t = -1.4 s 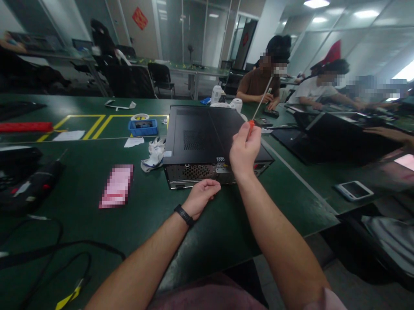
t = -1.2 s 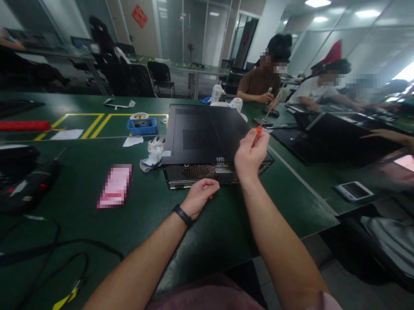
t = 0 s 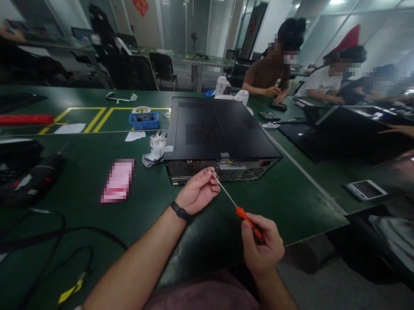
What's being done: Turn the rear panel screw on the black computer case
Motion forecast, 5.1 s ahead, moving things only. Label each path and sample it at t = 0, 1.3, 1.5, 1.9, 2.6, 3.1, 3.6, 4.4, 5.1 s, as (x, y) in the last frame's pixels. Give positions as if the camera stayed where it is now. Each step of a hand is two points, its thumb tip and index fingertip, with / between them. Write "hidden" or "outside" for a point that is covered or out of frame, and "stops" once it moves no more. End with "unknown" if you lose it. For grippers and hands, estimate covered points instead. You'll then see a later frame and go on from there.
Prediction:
orange and black screwdriver: (238, 209) (240, 208) (241, 206) (241, 201) (239, 199) (238, 198) (240, 196) (243, 193) (239, 197)
small metal screw: (213, 174) (217, 173) (219, 171) (220, 165) stops
left hand: (214, 173)/(212, 170) (218, 173)/(217, 170) (221, 170)/(220, 169) (222, 163)/(221, 164) (222, 160)/(222, 164) (220, 164)/(219, 172) (198, 155)/(196, 156) (206, 150)/(203, 144) (211, 159)/(212, 154)
right hand: (245, 220)/(247, 216) (245, 218)/(247, 214) (246, 218)/(248, 213) (245, 213)/(248, 207) (241, 211)/(244, 205) (239, 211)/(242, 205) (246, 212)/(251, 208) (256, 206)/(254, 204) (246, 215)/(253, 208)

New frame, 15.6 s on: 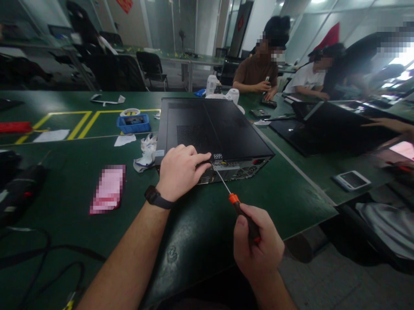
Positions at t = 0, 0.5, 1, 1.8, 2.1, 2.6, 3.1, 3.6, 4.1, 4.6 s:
right hand: (239, 217)/(238, 206) (241, 216)/(241, 205) (242, 215)/(243, 205) (244, 212)/(244, 202) (245, 212)/(246, 201) (243, 216)/(245, 206) stops

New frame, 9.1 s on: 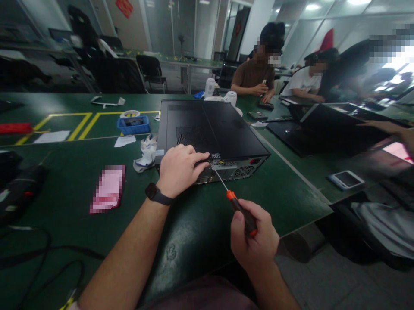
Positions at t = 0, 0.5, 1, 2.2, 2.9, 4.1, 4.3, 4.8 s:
orange and black screwdriver: (231, 195) (232, 195) (232, 195) (234, 197) (241, 205) (235, 210) stops
left hand: (207, 163)/(206, 155) (207, 163)/(206, 155) (207, 163)/(206, 155) (207, 163)/(206, 155) (219, 166)/(215, 177) (219, 158)/(214, 164) (219, 158)/(213, 164) (216, 159)/(211, 165)
right hand: (237, 212)/(240, 202) (239, 210)/(242, 201) (237, 212)/(240, 201) (242, 213)/(243, 203) (252, 215)/(250, 211) (246, 214)/(242, 212) stops

